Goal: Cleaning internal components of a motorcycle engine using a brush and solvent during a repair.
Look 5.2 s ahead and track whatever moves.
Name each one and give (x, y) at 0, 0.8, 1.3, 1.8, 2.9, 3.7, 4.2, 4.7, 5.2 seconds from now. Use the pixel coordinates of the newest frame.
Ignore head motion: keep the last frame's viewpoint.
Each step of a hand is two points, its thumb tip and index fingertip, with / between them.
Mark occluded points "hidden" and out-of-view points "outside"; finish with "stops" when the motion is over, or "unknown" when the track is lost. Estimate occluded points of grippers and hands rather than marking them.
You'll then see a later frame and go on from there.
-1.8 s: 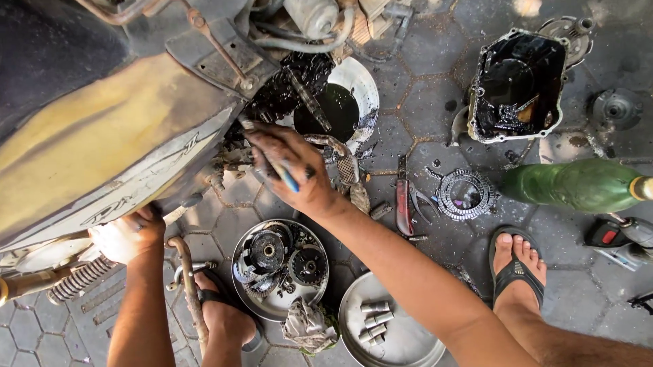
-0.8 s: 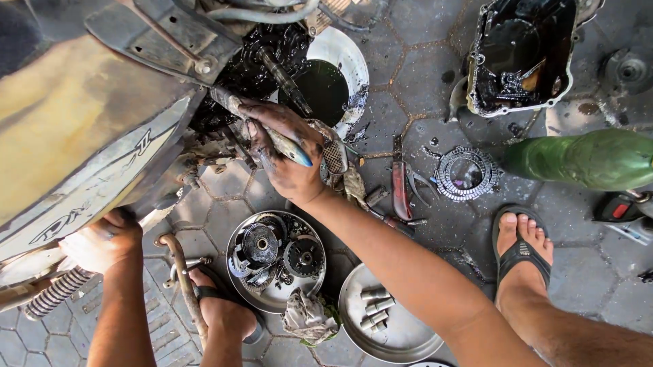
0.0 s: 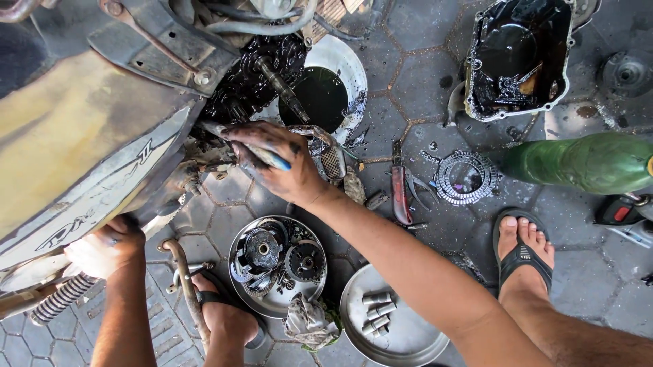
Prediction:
small paintbrush with blue-tipped handle: (248, 147) (242, 150) (237, 144) (243, 147) (242, 155) (248, 147) (241, 154) (244, 165) (236, 175)
left hand: (117, 215)/(120, 229) (126, 211)/(131, 222) (129, 206)/(135, 218) (133, 209)/(135, 210) (134, 205)/(137, 220) (143, 204)/(150, 214) (144, 215)/(152, 221) (122, 210)/(130, 219) (132, 216)/(139, 224)
right hand: (234, 154)/(228, 133) (231, 164)/(221, 139) (220, 148)/(206, 132) (223, 152)/(211, 144) (225, 164)/(218, 150) (233, 159)/(228, 149) (229, 168)/(229, 151) (231, 168)/(224, 158) (231, 171)/(223, 166)

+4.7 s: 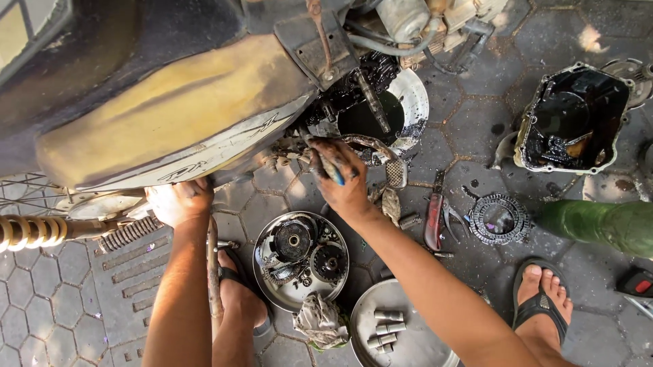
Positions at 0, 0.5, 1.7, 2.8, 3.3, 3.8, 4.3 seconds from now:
small paintbrush with blue-tipped handle: (320, 157) (301, 165) (333, 150) (338, 162) (296, 177) (295, 177) (324, 186)
left hand: (188, 174)/(192, 184) (191, 182)/(194, 191) (188, 195)/(190, 203) (191, 162)/(193, 172) (191, 168)/(194, 174) stops
right hand: (306, 157)/(307, 146) (296, 161)/(295, 154) (326, 145)/(324, 132) (329, 163)/(330, 152) (305, 174)/(299, 165) (301, 179)/(293, 168) (325, 188)/(313, 178)

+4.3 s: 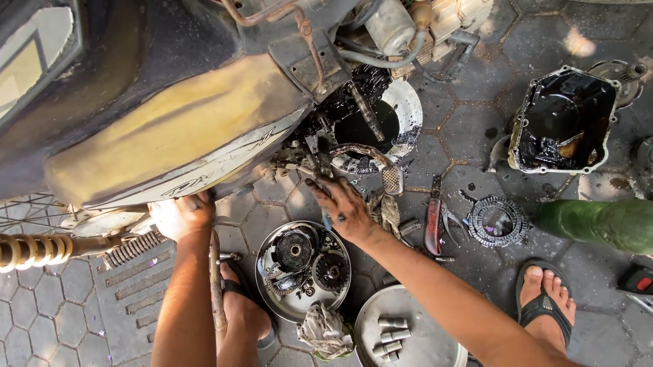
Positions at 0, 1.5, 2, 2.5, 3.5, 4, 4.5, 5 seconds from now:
small paintbrush with blue-tipped handle: (321, 196) (337, 156) (347, 158) (324, 174) (315, 172) (321, 165) (324, 167) (309, 168)
left hand: (193, 185)/(194, 193) (191, 182)/(193, 196) (194, 188)/(198, 193) (195, 195)/(199, 197) (193, 193)/(196, 198) (185, 188)/(190, 195) (188, 190)/(192, 193) (179, 188)/(182, 204)
right hand: (322, 198)/(311, 188) (341, 159)/(334, 144) (332, 159)/(334, 146) (320, 178)/(316, 165) (316, 174)/(311, 156) (312, 162)/(309, 146) (313, 171)/(314, 155) (300, 170)/(302, 149)

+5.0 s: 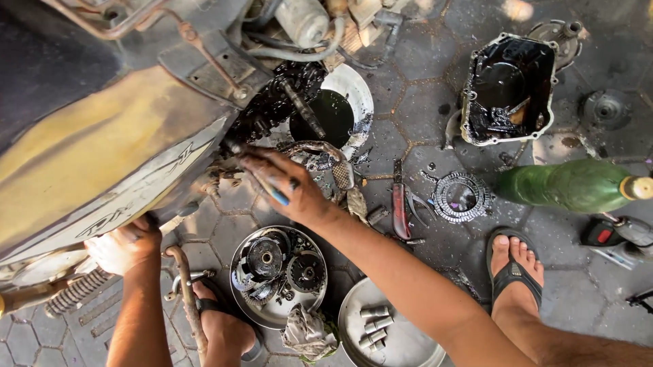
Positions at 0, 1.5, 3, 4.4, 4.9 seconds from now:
small paintbrush with blue-tipped handle: (257, 175) (274, 161) (287, 156) (334, 131) (348, 118)
left hand: (139, 214)/(145, 229) (142, 213)/(145, 224) (144, 212)/(150, 222) (150, 217)/(152, 226) (147, 217)/(151, 217)
right hand: (249, 179)/(243, 158) (265, 157)/(259, 145) (281, 151)/(275, 136) (315, 132)/(318, 111) (329, 112)/(328, 102)

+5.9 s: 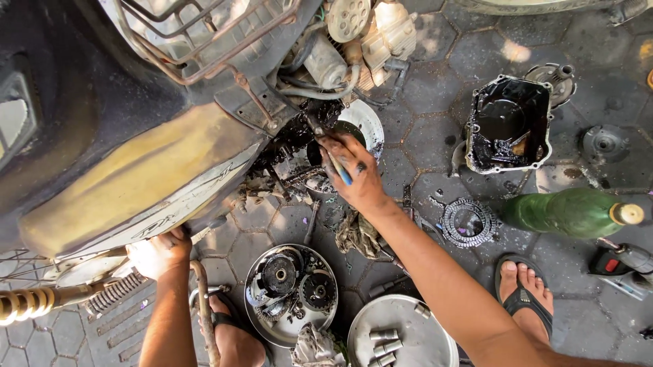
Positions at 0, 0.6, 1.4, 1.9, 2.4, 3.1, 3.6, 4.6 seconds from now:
small paintbrush with blue-tipped handle: (330, 153) (330, 159) (380, 152) (369, 161) (367, 156) (363, 158) (367, 160) (362, 154)
right hand: (319, 153)/(321, 145) (321, 164)/(321, 155) (368, 143)/(367, 136) (363, 157)/(364, 148) (360, 153)/(358, 147) (356, 161)/(356, 148) (352, 161)/(353, 153) (349, 160)/(350, 146)

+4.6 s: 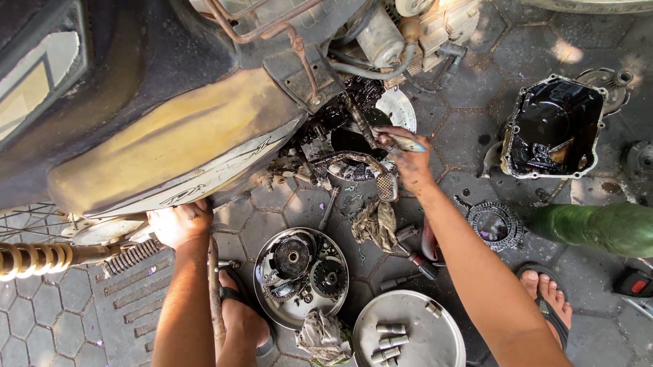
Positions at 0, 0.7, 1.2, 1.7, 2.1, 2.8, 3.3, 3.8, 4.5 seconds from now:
small paintbrush with blue-tipped handle: (396, 141) (373, 139) (379, 135) (373, 175) (324, 172) (334, 162) (342, 155) (341, 158) (325, 175)
right hand: (382, 145)/(384, 131) (382, 132)/(371, 123) (389, 136)/(382, 133) (367, 183)/(370, 166) (323, 185)/(323, 158) (330, 171)/(329, 153) (337, 161)/(339, 138) (328, 168)/(329, 151) (318, 178)/(318, 165)

